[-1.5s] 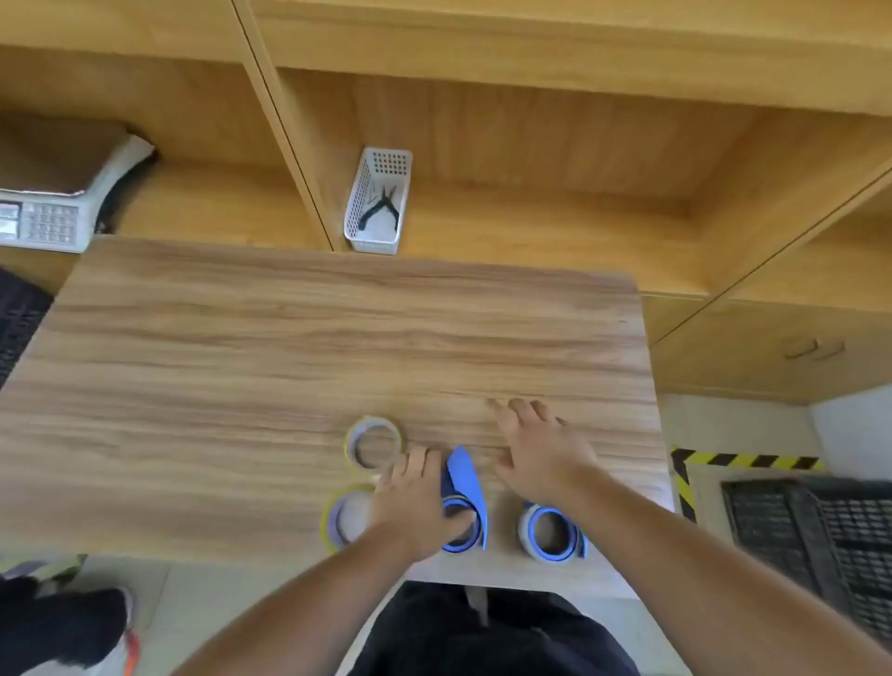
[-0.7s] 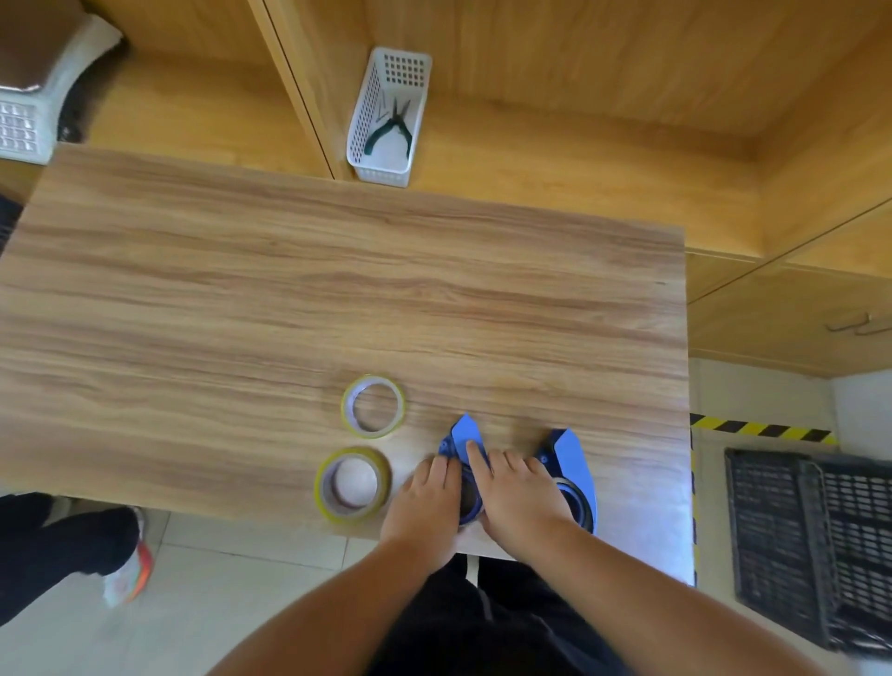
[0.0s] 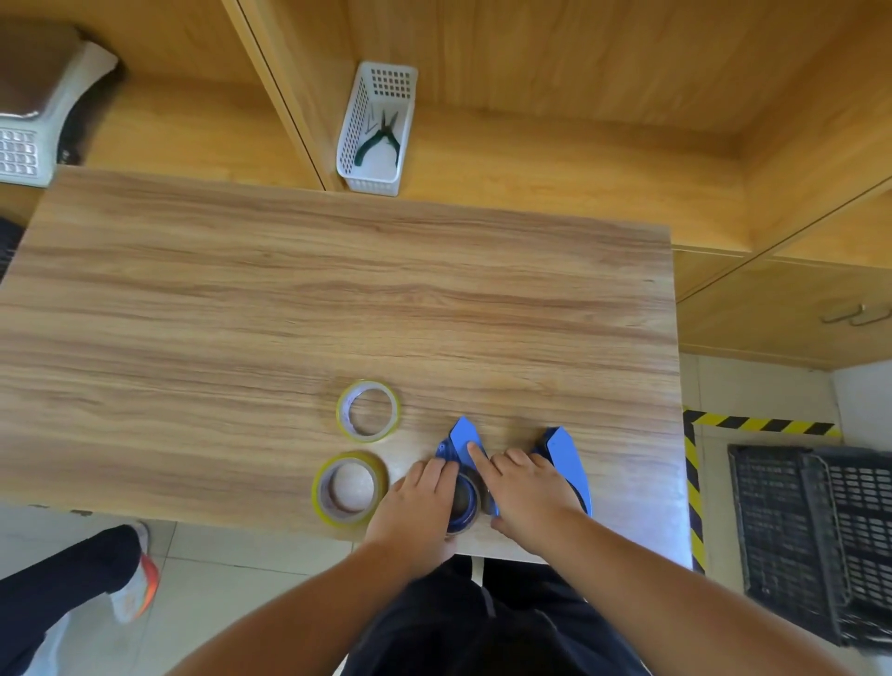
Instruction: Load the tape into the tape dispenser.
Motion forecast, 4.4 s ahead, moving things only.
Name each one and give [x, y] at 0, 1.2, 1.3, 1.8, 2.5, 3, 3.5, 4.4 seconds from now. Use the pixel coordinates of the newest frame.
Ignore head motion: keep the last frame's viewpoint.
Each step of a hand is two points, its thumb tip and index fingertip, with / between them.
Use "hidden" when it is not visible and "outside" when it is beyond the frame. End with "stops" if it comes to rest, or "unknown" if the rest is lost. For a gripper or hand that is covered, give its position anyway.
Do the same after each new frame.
thin clear tape roll with red print: [457, 499] [471, 343] stops
clear tape roll with white core: [555, 504] [555, 504] [555, 504] [558, 506] [559, 509] [558, 512] [566, 513] [566, 352]
left hand: [457, 525]/[456, 453] [475, 374]/[470, 316] [474, 373]/[469, 315] [560, 526]/[548, 473] [564, 534]/[546, 466] [555, 535]/[551, 465] [567, 537]/[558, 461] [572, 382]/[562, 326]
right hand: [492, 510]/[476, 433] [571, 489]/[580, 454] [573, 491]/[583, 455] [595, 514]/[594, 451] [591, 518]/[580, 453] [616, 527]/[591, 453] [617, 519]/[592, 451] [634, 515]/[644, 458]

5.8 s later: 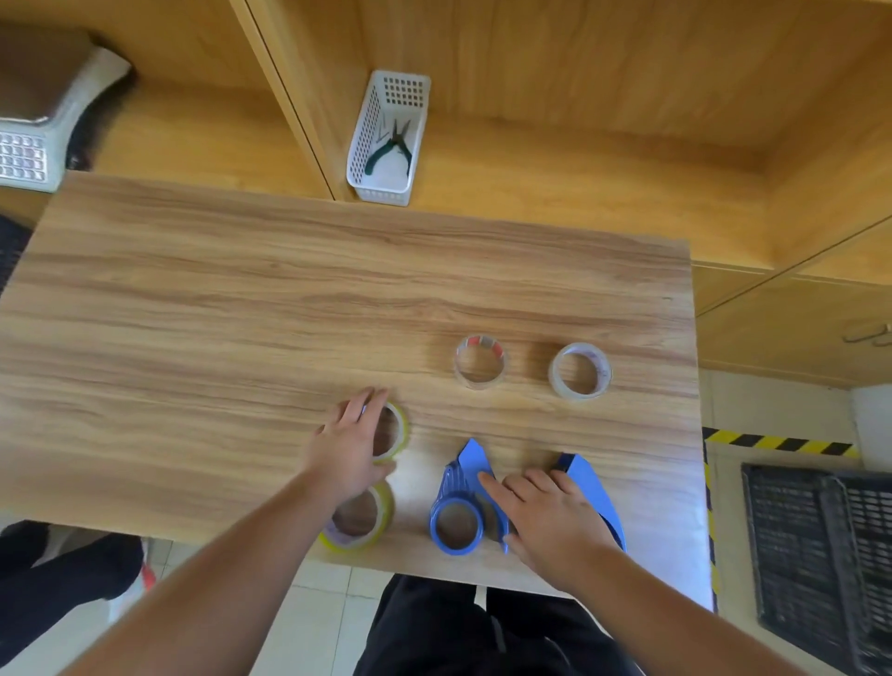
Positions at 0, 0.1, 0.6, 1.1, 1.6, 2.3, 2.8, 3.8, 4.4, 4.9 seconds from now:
blue tape dispenser: [592, 496] [592, 496] [592, 496] [592, 496] [592, 496] [592, 496] [592, 496] [613, 528] [639, 537] [652, 546]
yellow tape roll: [381, 431] [380, 431] [400, 460] [453, 529] stops
yellow tape roll: [355, 514] [355, 514] [355, 514] [355, 514] [355, 514] [353, 511] [356, 509] [583, 555] [578, 546] [578, 547]
left hand: [398, 466]/[387, 386] [396, 466]/[386, 387] [410, 499]/[393, 416] [462, 570]/[450, 480] [470, 563]/[449, 479] [403, 558]/[376, 474] [372, 555]/[354, 473] [593, 596]/[582, 501] [584, 583]/[575, 498] [585, 582]/[570, 496]
right hand: [507, 544]/[492, 476] [506, 544]/[491, 475] [513, 548]/[491, 484] [518, 528]/[486, 476] [517, 531]/[488, 472] [507, 531]/[485, 472] [503, 530]/[483, 470] [634, 543]/[611, 489] stops

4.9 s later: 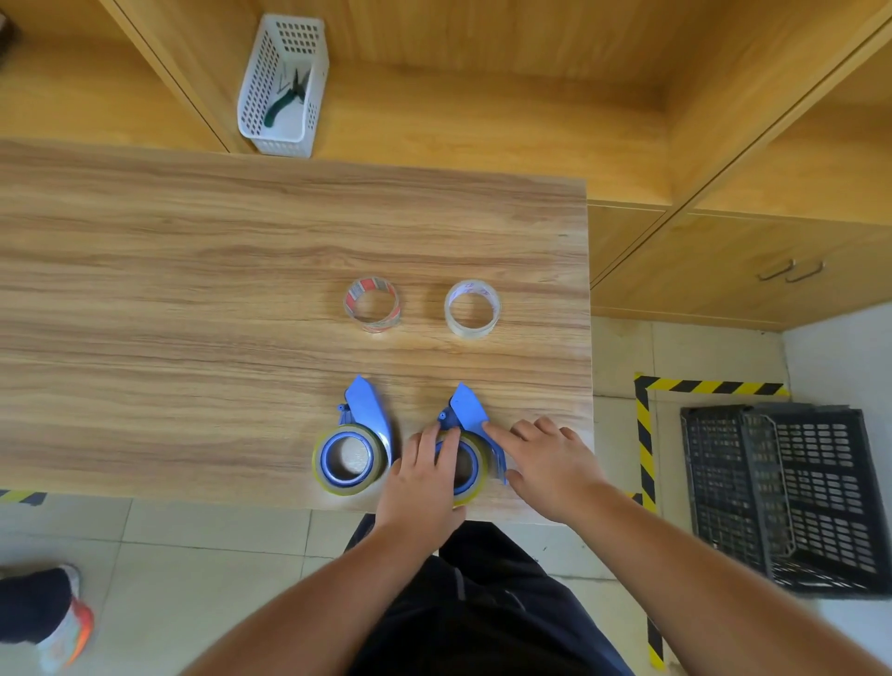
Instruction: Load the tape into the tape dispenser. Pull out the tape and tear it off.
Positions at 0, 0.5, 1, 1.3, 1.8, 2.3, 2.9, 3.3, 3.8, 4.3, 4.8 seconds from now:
blue tape dispenser: [358, 432] [362, 431] [362, 431] [361, 432] [382, 387] [408, 370] [406, 358] [374, 385] [362, 407] [361, 423] [370, 405]
blue tape dispenser: [470, 438] [437, 423] stops
yellow tape roll: [348, 459] [350, 456] [351, 457] [350, 457] [364, 419] [388, 408] [379, 396] [363, 445] [361, 473] [382, 477] [383, 465]
left hand: [467, 499]/[452, 422] [338, 474]/[318, 452] [335, 448]/[317, 446] [336, 446]/[323, 450] [347, 421]/[332, 405] [351, 389]/[346, 391] [334, 386]/[325, 385] [301, 403]/[327, 382] [307, 398]/[316, 408] [352, 376]/[357, 383] [330, 357]/[322, 363]
right hand: [508, 463]/[487, 414] [423, 444]/[424, 410] [370, 439]/[392, 419] [359, 441]/[386, 406] [372, 412]/[396, 378] [403, 397]/[400, 352] [382, 390]/[380, 362] [356, 439]/[325, 418] [356, 463]/[328, 464] [366, 475]/[337, 473] [370, 459]/[338, 445]

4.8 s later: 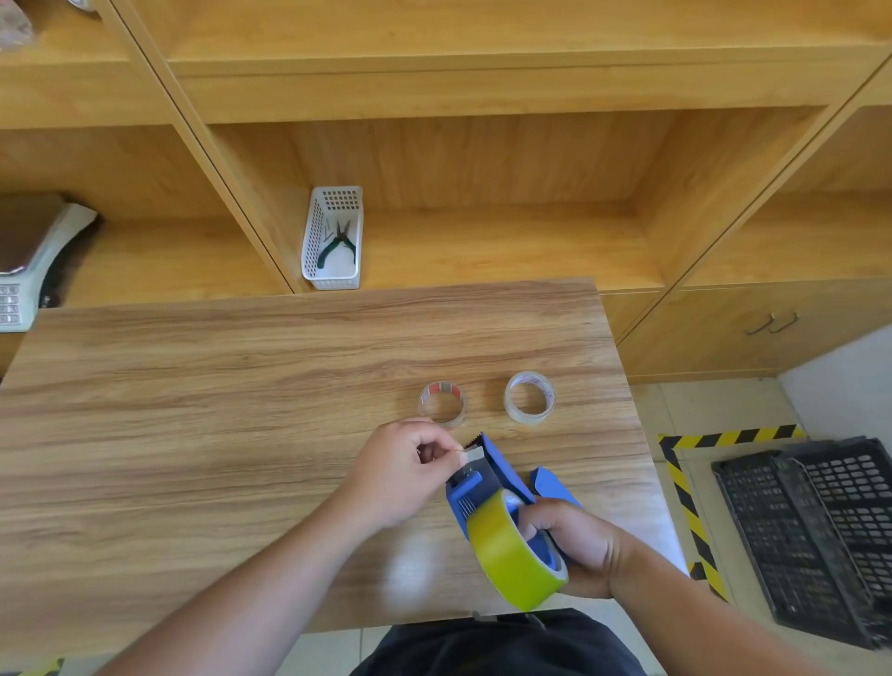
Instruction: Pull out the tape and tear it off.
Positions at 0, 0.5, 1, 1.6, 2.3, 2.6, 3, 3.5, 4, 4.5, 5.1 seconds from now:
blue tape dispenser: [491, 496] [485, 513] [465, 528] [442, 523] [434, 530] [432, 526] [432, 525] [435, 525] [468, 512] stops
blue tape dispenser: [553, 491] [553, 491] [553, 491] [553, 491] [553, 491] [553, 491] [553, 491] [553, 491] [553, 491] [579, 504] [618, 470]
yellow tape roll: [517, 551] [528, 576] [527, 602] [476, 584] [437, 567] [436, 562] [436, 562] [436, 557] [445, 561] stops
yellow tape roll: [549, 550] [549, 550] [549, 550] [549, 550] [549, 550] [549, 550] [549, 550] [549, 550] [549, 550] [561, 544] [594, 512]
left hand: [462, 456]/[460, 463] [438, 432]/[439, 439] [456, 499]/[471, 507] [417, 475]/[452, 487] [394, 556]/[410, 550] [403, 554]/[419, 542] [404, 574]/[425, 546] [415, 554]/[417, 541] [541, 528]/[510, 516] [552, 538]/[530, 523] [584, 497]/[566, 501]
right hand: [518, 543]/[480, 537] [524, 567]/[486, 561] [508, 582]/[469, 576] [473, 576]/[440, 554] [448, 548]/[457, 521] [451, 546]/[458, 520] [448, 545]/[462, 514] [466, 539]/[472, 518] [580, 498]/[584, 476] [584, 539]/[571, 502] [604, 504]/[591, 474]

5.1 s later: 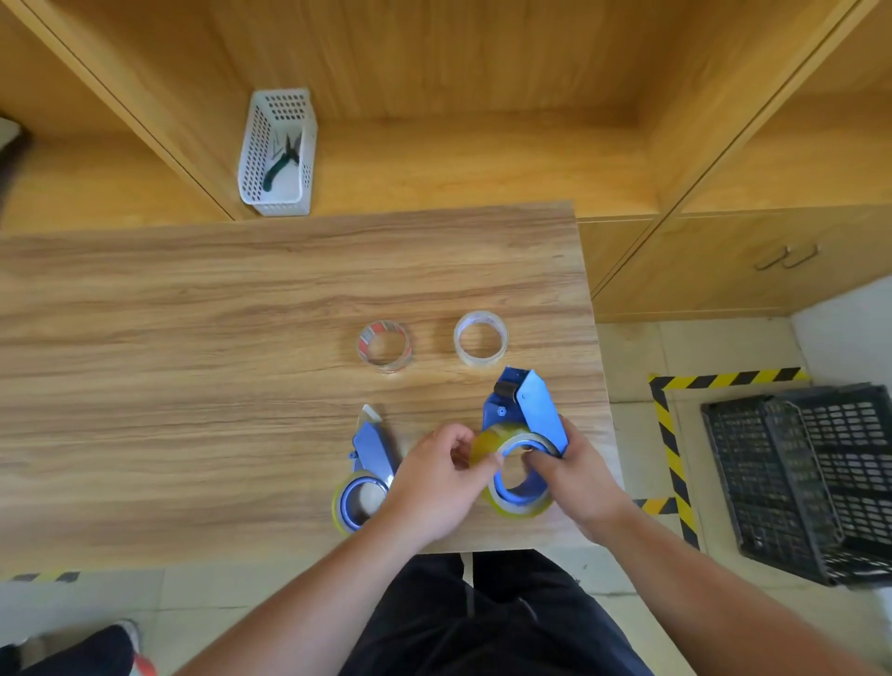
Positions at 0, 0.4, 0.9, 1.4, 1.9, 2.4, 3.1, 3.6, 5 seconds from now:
blue tape dispenser: [524, 432] [532, 420] [500, 442] [480, 475] [468, 491] [470, 485] [465, 506] [458, 504] [483, 478]
yellow tape roll: [514, 468] [514, 456] [508, 497] [493, 533] [500, 543] [494, 548] [510, 586] [493, 578] [475, 506]
left hand: [501, 454]/[483, 457] [499, 453]/[473, 454] [490, 467]/[493, 441] [466, 470]/[458, 480] [475, 434]/[471, 438] [441, 421]/[427, 433] [455, 476]/[466, 466] [460, 471]/[468, 484] [456, 524]/[447, 504]
right hand: [531, 459]/[520, 427] [522, 449]/[517, 445] [501, 494]/[472, 478] [480, 525]/[464, 529] [477, 534]/[464, 537] [486, 539]/[458, 526] [482, 564]/[452, 544] [473, 562]/[445, 535] [492, 498]/[504, 465]

